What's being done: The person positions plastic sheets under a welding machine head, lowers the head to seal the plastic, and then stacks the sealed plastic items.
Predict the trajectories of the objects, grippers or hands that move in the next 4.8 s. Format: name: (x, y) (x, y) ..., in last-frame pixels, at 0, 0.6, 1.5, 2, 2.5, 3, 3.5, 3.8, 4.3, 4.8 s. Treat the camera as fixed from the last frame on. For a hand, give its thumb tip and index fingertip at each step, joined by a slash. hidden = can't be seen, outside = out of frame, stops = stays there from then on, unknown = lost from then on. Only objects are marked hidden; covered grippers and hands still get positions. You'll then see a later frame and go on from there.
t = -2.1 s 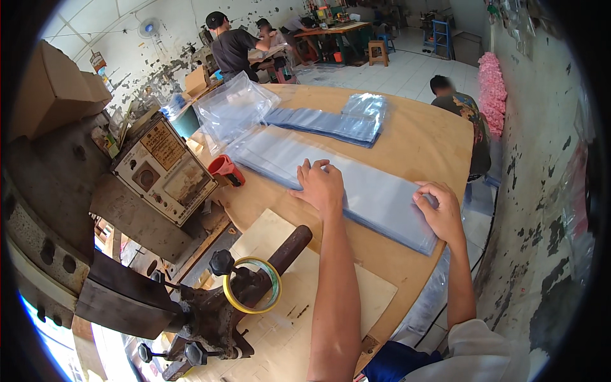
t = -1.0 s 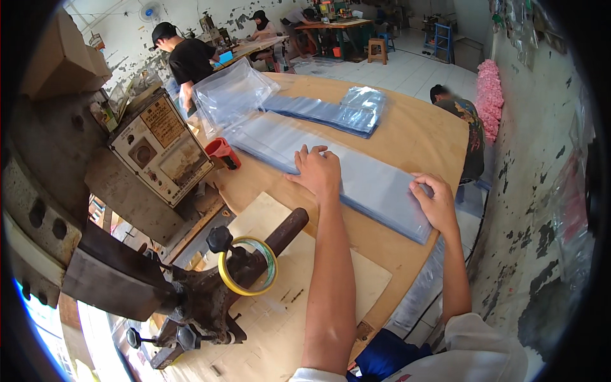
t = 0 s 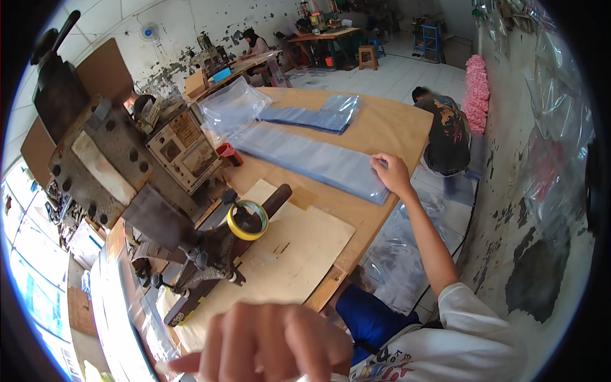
clear plastic sheet: (155, 329) (155, 329) (155, 329) (155, 329) (149, 347) (142, 361) (189, 375) outside (219, 374) (189, 348)
left hand: (178, 357)/(252, 367) outside (163, 369)/(137, 363) (157, 372)/(146, 367) (186, 350)/(166, 344) (164, 358)/(167, 362) outside outside outside/(213, 364) outside/(141, 374)
right hand: (371, 159)/(373, 158) (373, 156)/(375, 156) (373, 156)/(375, 156) (375, 155)/(378, 155) (378, 150)/(379, 150) (385, 145)/(386, 140) (298, 364)/(284, 365) (290, 362)/(284, 365) (338, 331)/(334, 327) (333, 309)/(329, 304)

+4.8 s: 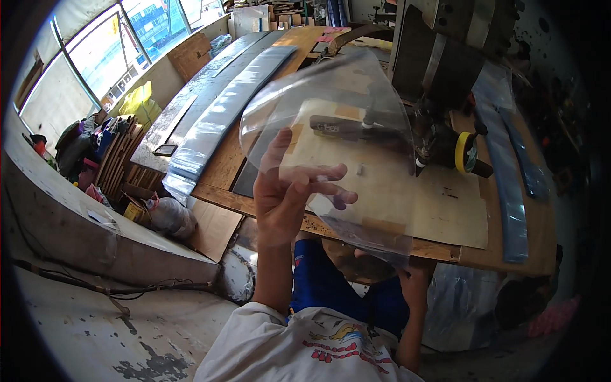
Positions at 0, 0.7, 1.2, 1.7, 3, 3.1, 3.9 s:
clear plastic sheet: (342, 158) (400, 210) (392, 212) (395, 205) (389, 189) (388, 190) (394, 192)
left hand: (292, 181)/(266, 118) (381, 206)/(385, 192) (379, 265)/(384, 233) (391, 230)/(390, 192) (348, 110)/(343, 112) (343, 98)/(343, 98) (362, 116)/(379, 110)
right hand: (397, 265)/(399, 259) (412, 238)/(433, 212) (405, 232)/(405, 224) (395, 204)/(394, 179) (392, 203)/(390, 184) (393, 201)/(389, 185) (403, 200)/(393, 184)

